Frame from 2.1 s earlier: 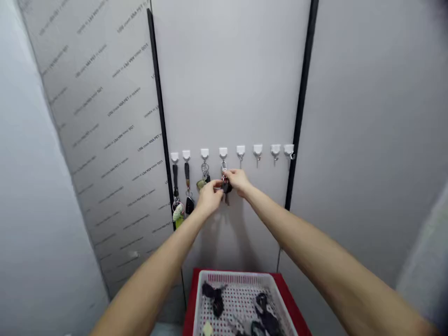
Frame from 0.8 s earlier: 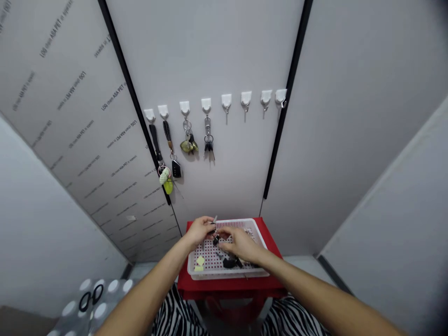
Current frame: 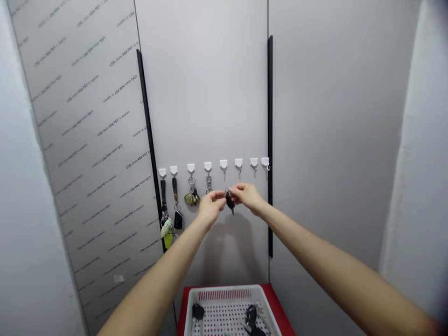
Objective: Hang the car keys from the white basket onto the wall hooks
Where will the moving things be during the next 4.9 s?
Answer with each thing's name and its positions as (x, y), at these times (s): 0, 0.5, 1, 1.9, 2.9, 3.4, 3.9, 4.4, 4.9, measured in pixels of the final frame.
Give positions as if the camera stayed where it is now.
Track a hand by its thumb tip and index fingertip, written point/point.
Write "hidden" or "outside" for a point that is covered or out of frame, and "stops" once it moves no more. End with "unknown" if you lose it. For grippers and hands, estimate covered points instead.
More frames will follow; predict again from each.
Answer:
keys with round black fob: (230, 201) (226, 186) stops
bunch of small black-headed keys: hidden hidden outside (225, 288) (239, 178) (241, 182) stops
black and silver keys on ring: (251, 315) (251, 315) (251, 315) (251, 315) (251, 315) (251, 315) (249, 312) (249, 288) (243, 274)
left hand: (227, 200)/(226, 195) (221, 202)/(222, 197) outside/(241, 335) (229, 278)/(229, 282) (235, 188)/(234, 176) (236, 290)/(238, 274) (247, 318)/(245, 315) (248, 290)/(248, 285) (238, 261)/(242, 265)
right hand: (229, 191)/(230, 195) (227, 175)/(226, 178) outside/(247, 331) (231, 279)/(230, 284) (242, 173)/(242, 174) (253, 265)/(248, 262) (251, 307)/(252, 311) (247, 275)/(246, 280) (245, 262)/(243, 267)

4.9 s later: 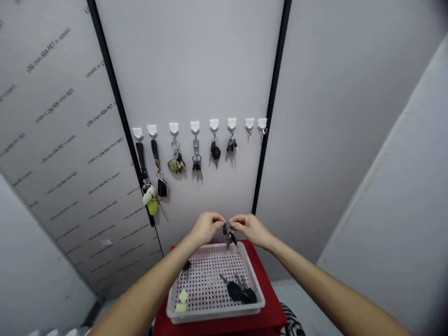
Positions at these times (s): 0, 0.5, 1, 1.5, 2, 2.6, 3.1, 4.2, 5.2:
black car fob with brown braided strap: (161, 177) (161, 177) (161, 177) (161, 177) (161, 177) (161, 177) (161, 177) (161, 177) (156, 208)
key bunch with brass charm: (176, 162) (176, 162) (176, 162) (176, 162) (176, 162) (176, 162) (176, 162) (176, 162) (173, 176)
black and silver keys on ring: (228, 234) (244, 170) (247, 153) (248, 149) stops
keys with large black oval fob: (240, 293) (240, 293) (240, 293) (234, 287) (233, 240) (264, 141) (262, 146) stops
left hand: (223, 223)/(227, 226) (240, 163)/(241, 160) (235, 186)/(237, 181) (229, 296)/(230, 290) (223, 235)/(221, 237) (257, 192)/(259, 189) (219, 200)/(219, 193) (150, 180)/(132, 169) (154, 181)/(161, 172)
right hand: (231, 224)/(228, 228) (247, 160)/(247, 163) (256, 143)/(254, 143) (243, 300)/(242, 292) (242, 234)/(243, 240) (271, 132)/(271, 134) (258, 166)/(255, 166) (187, 176)/(188, 168) (175, 175)/(174, 181)

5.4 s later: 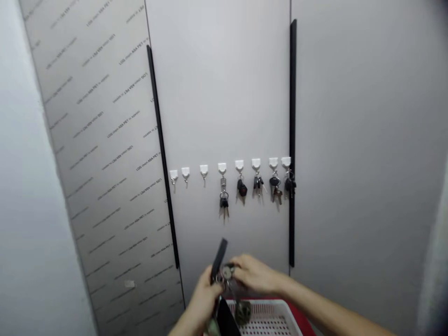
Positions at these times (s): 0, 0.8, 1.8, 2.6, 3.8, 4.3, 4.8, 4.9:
black lanyard keychain with neon tag and bow: (216, 285) (253, 316) stops
keys on silver clip: (224, 198) (220, 170) hidden hidden hidden hidden hidden hidden
keys with round black fob: (242, 188) (240, 166) (245, 172) hidden hidden hidden hidden hidden
bunch of small black-headed keys: (258, 184) (258, 184) (258, 184) (258, 184) (267, 279) hidden hidden hidden
black and silver keys on ring: (275, 187) (275, 187) (275, 187) (275, 187) (272, 292) hidden hidden hidden
keys with large black oval fob: (290, 186) (290, 186) (290, 186) (290, 186) (290, 186) (290, 184) (286, 185) (280, 250)
left hand: (225, 288)/(227, 270) (224, 165)/(222, 162) outside (251, 288)/(251, 268) (262, 275)/(263, 289) unknown
right hand: (237, 274)/(234, 284) (244, 164)/(242, 158) (246, 164)/(245, 168) (272, 220)/(266, 213) (279, 266)/(270, 268) (290, 187)/(292, 176) (286, 194)/(276, 189) (284, 255)/(272, 249)

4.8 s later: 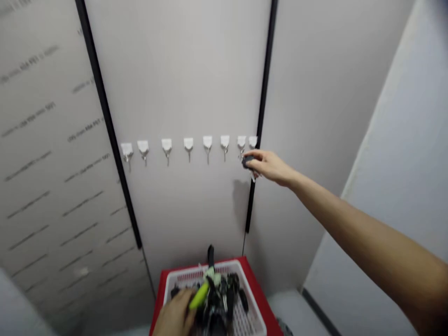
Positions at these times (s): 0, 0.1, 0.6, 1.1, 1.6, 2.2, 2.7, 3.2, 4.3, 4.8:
black lanyard keychain with neon tag and bow: (208, 281) (208, 281) (208, 281) (208, 281) (202, 285) (190, 259) (187, 255) (196, 276) (178, 276) (134, 218)
keys with large black oval fob: (249, 162) (236, 222) hidden hidden hidden hidden hidden hidden hidden hidden
left hand: (192, 312)/(199, 296) (191, 313)/(198, 297) (185, 198)/(190, 224) (186, 214)/(193, 239) (199, 300)/(199, 295) (185, 264)/(189, 260) (180, 257)/(184, 253) (185, 274)/(186, 266) (171, 260)/(178, 255) (121, 195)/(127, 190)
right hand: (247, 170)/(239, 166) (239, 226)/(230, 222) (226, 193)/(221, 219) (209, 208)/(210, 236) (207, 273)/(210, 283) (205, 257)/(192, 268) (208, 258)/(211, 266) (203, 255)/(204, 251) (174, 235)/(178, 242) (117, 171)/(123, 167)

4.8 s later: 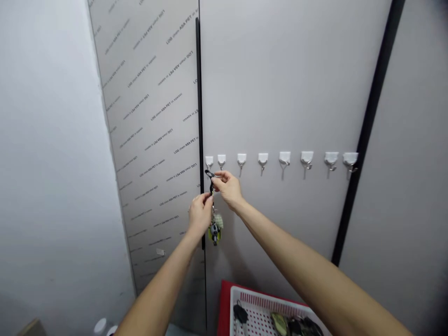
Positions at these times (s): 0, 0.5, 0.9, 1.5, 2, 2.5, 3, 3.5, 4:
black lanyard keychain with neon tag and bow: (215, 219) (210, 214) (210, 208) (216, 218) stops
black car fob with brown braided strap: hidden hidden hidden hidden hidden hidden hidden (283, 319) (278, 290)
right hand: (213, 179)/(215, 175) (209, 178)/(210, 178) (236, 223)/(234, 221) outside outside/(280, 321) outside outside (297, 294)/(288, 294) (302, 284)/(293, 282)

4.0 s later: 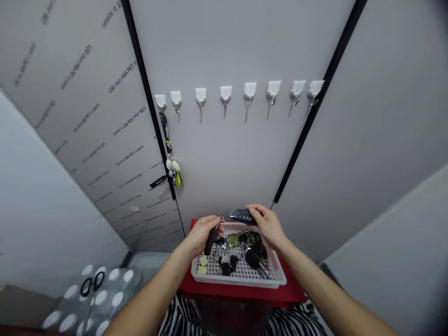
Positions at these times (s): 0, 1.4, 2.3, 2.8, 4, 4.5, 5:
black car fob with brown braided strap: (233, 217) (179, 148) (184, 155) stops
key bunch with brass charm: (236, 240) (236, 240) (243, 240) (241, 239) (224, 219) (219, 213) (214, 205)
left hand: (223, 220)/(226, 226) (181, 132)/(184, 130) (238, 244)/(239, 234) (229, 234)/(233, 234) (217, 223)/(220, 218) (219, 207)/(219, 214) (217, 192)/(216, 198)
right hand: (250, 210)/(244, 210) (167, 112)/(173, 119) (251, 248)/(246, 240) (253, 246)/(244, 245) (232, 222)/(231, 221) (231, 206)/(230, 202) (221, 198)/(218, 196)

